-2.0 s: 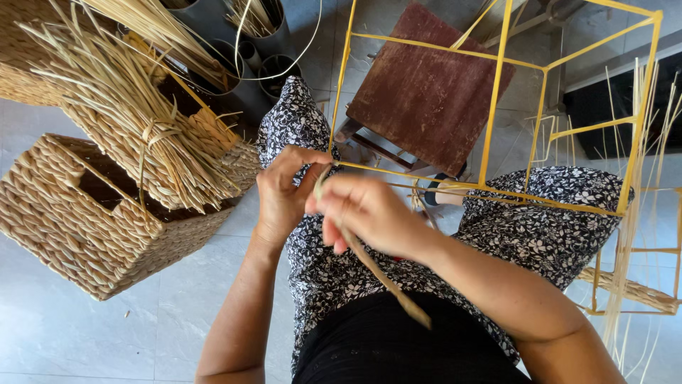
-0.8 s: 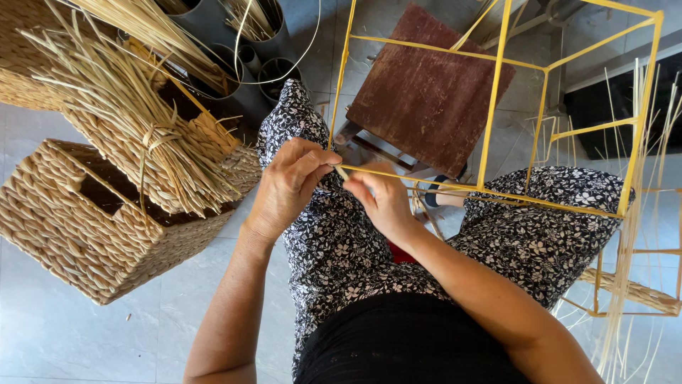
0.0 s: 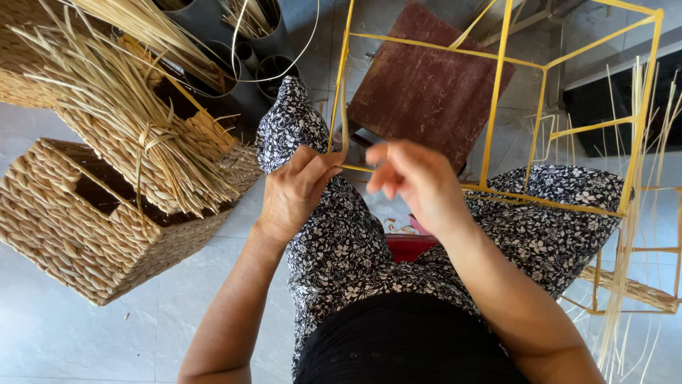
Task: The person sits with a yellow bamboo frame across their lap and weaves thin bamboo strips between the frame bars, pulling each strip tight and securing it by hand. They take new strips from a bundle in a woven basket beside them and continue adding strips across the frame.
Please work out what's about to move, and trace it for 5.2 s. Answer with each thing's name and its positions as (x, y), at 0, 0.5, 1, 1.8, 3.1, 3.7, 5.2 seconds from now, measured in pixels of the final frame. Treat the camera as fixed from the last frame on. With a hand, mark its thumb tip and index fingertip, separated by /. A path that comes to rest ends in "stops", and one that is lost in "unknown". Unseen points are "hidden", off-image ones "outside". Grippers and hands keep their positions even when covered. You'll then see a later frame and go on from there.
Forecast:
large yellow box frame: (494, 102) (498, 100) (501, 98) (511, 72) (506, 74) (504, 75) (498, 75)
wide tan dried fibre strip: (344, 115) (385, 203) (420, 201) (387, 72) (380, 71) (380, 73) (373, 72)
left hand: (339, 169)/(338, 155) (340, 175)/(345, 163) (352, 183)/(351, 163) (372, 159)/(368, 165) (373, 155)/(366, 159) (374, 155)/(369, 161) (369, 155)/(362, 160)
right hand: (396, 150)/(369, 153) (344, 195)/(345, 195) (391, 139)/(360, 143) outside (680, 277)/(679, 275) (665, 262)/(662, 263) (679, 251)/outside

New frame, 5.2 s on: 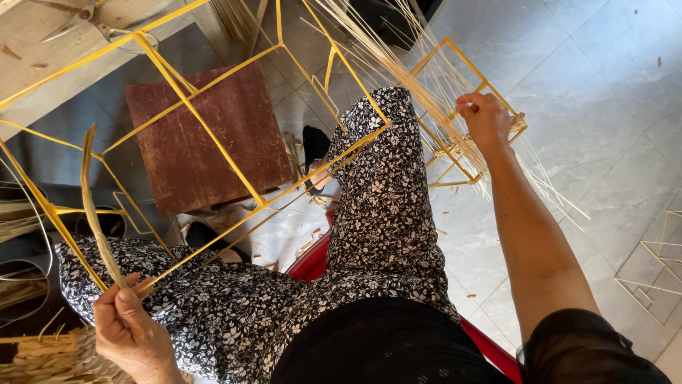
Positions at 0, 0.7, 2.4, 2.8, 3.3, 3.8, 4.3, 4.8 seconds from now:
large yellow box frame: (197, 115) (199, 114) (201, 157) (201, 157) (201, 157) (152, 172) (169, 161) (173, 165)
wide tan dried fibre strip: (90, 208) (91, 207) (105, 227) (105, 227) (105, 227) (105, 227) (138, 230) (82, 230)
pair of thin pale bamboo strips: (426, 77) (471, 37) (327, 163) (338, 175) (299, 167) (263, 120) (104, 202) (71, 259)
left hand: (121, 290)/(133, 288) (123, 291)/(136, 288) (343, 234)/(364, 224) (344, 236)/(364, 223) (311, 218)/(336, 204) (115, 328)/(93, 327) (95, 307)/(88, 302) (91, 306)/(87, 306)
right hand: (456, 107)/(458, 102) (478, 90)/(477, 91) (323, 92)/(317, 101) (334, 145)/(321, 143) (292, 103)/(288, 109) (260, 66)/(262, 83) (82, 157)/(77, 158) (84, 270)/(77, 264)

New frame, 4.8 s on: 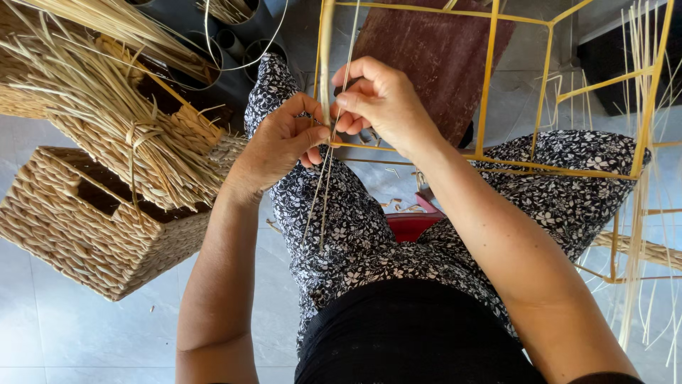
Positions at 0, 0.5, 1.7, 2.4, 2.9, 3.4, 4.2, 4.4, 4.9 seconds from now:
wide tan dried fibre strip: (325, 59) (318, 68) (343, 94) (388, 186) (363, 69) (392, 171) (370, 108) (359, 129) (407, 203)
pair of thin pale bamboo strips: (345, 80) (337, 98) (336, 97) (328, 95) (309, 93) (319, 88) (326, 87) (326, 83) (318, 83)
left hand: (328, 130)/(323, 127) (327, 131)/(312, 111) (325, 131)/(334, 116) (330, 131)/(333, 138) (332, 136)/(324, 140) (335, 132)/(332, 141) (344, 135)/(335, 150) (346, 136)/(337, 148) (332, 124)/(327, 119)
right hand: (341, 97)/(338, 87) (331, 122)/(331, 105) (346, 174)/(349, 133) (357, 175)/(358, 187) (374, 150)/(346, 162) (350, 150)/(348, 149) (364, 163)/(373, 122) (363, 145)/(360, 134) (389, 175)/(374, 177)

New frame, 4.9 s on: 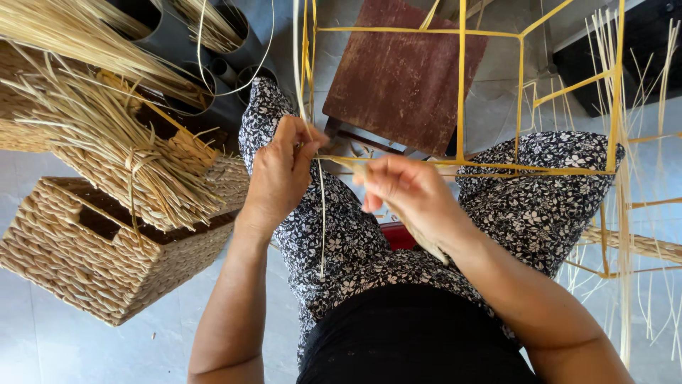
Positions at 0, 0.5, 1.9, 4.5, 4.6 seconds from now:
large yellow box frame: (461, 73) (471, 63) (482, 51) (447, 94) (449, 92)
wide tan dried fibre strip: (394, 209) (378, 86) (370, 85) (338, 123) (338, 121)
pair of thin pale bamboo strips: (300, 101) (326, 92) (329, 109) (311, 136) (310, 131)
pair of thin pale bamboo strips: hidden hidden outside hidden (341, 125)
left hand: (315, 138)/(311, 133) (338, 146)/(341, 149) (352, 146)/(352, 148) (331, 144)/(326, 141) (331, 145)/(324, 139)
right hand: (370, 181)/(357, 184) (396, 87)/(363, 86) outside unknown

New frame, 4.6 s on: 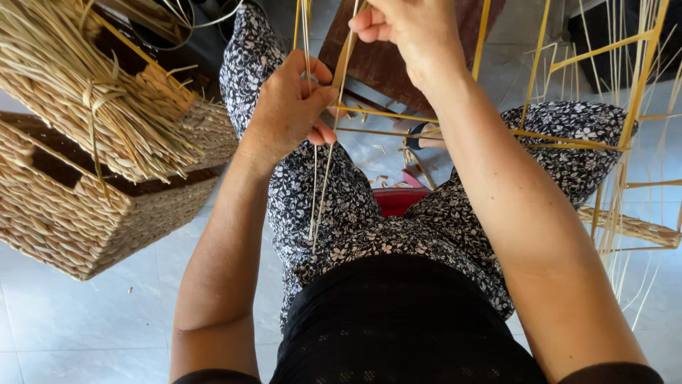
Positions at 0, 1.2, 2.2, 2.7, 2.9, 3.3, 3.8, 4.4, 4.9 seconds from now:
large yellow box frame: (482, 30) (499, 14) (502, 12) (502, 13) (505, 9) (507, 8) outside outside outside
wide tan dried fibre strip: (343, 60) (376, 123) (373, 56) (387, 145) (402, 142) (400, 51) (400, 37) (405, 42) (407, 40)
pair of thin pale bamboo strips: (308, 69) (317, 47) (323, 38) (319, 37) (318, 29) (324, 27) (337, 14) outside outside
pair of thin pale bamboo strips: (345, 66) (331, 41) (340, 39) (338, 39) (342, 32) (346, 30) (374, 13) outside outside
left hand: (333, 89)/(325, 81) (342, 83)/(341, 99) (352, 95)/(337, 106) (346, 87)/(344, 98) (343, 89)/(343, 87) (342, 96)/(344, 58) (366, 94)/(364, 102) (377, 97)/(373, 103) (377, 98)/(373, 103)
right hand: outside (370, 123)/(369, 137) (366, 115)/(383, 69) (395, 145)/(389, 160) (414, 141)/(397, 151) (431, 50)/(395, 51) (515, 80)/(471, 71) (654, 207)/(658, 206) (671, 206)/(672, 207)

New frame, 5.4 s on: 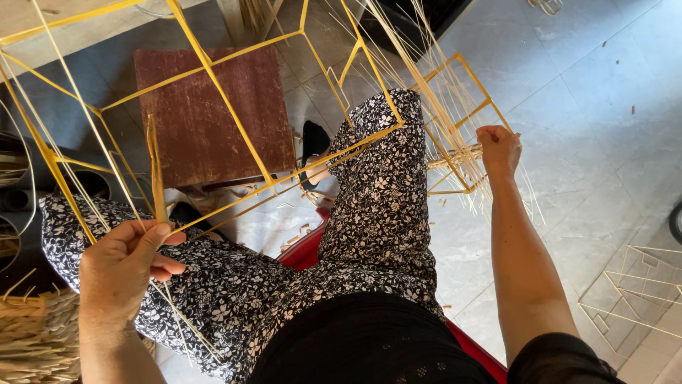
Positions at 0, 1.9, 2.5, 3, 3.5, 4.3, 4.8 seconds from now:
large yellow box frame: (221, 87) (208, 115) (194, 125) (188, 143) (187, 154) (191, 141) (194, 129)
wide tan dried fibre strip: (156, 171) (138, 175) (116, 178) (123, 200) (120, 212) (127, 206) (147, 219)
pair of thin pale bamboo strips: (75, 179) (67, 212) (75, 226) (79, 235) (75, 239) (67, 230) (74, 222)
pair of thin pale bamboo strips: (98, 133) (103, 181) (108, 198) (114, 216) (114, 223) (107, 207) (102, 195)
pair of thin pale bamboo strips: (442, 83) hidden hidden (145, 189) (140, 206) (128, 206) (125, 191)
left hand: (161, 225)/(168, 227) (146, 231)/(152, 234) (135, 233)/(139, 234) (135, 236)/(137, 234) (133, 241)/(134, 239) (132, 240)/(124, 234) (140, 235)/(152, 231)

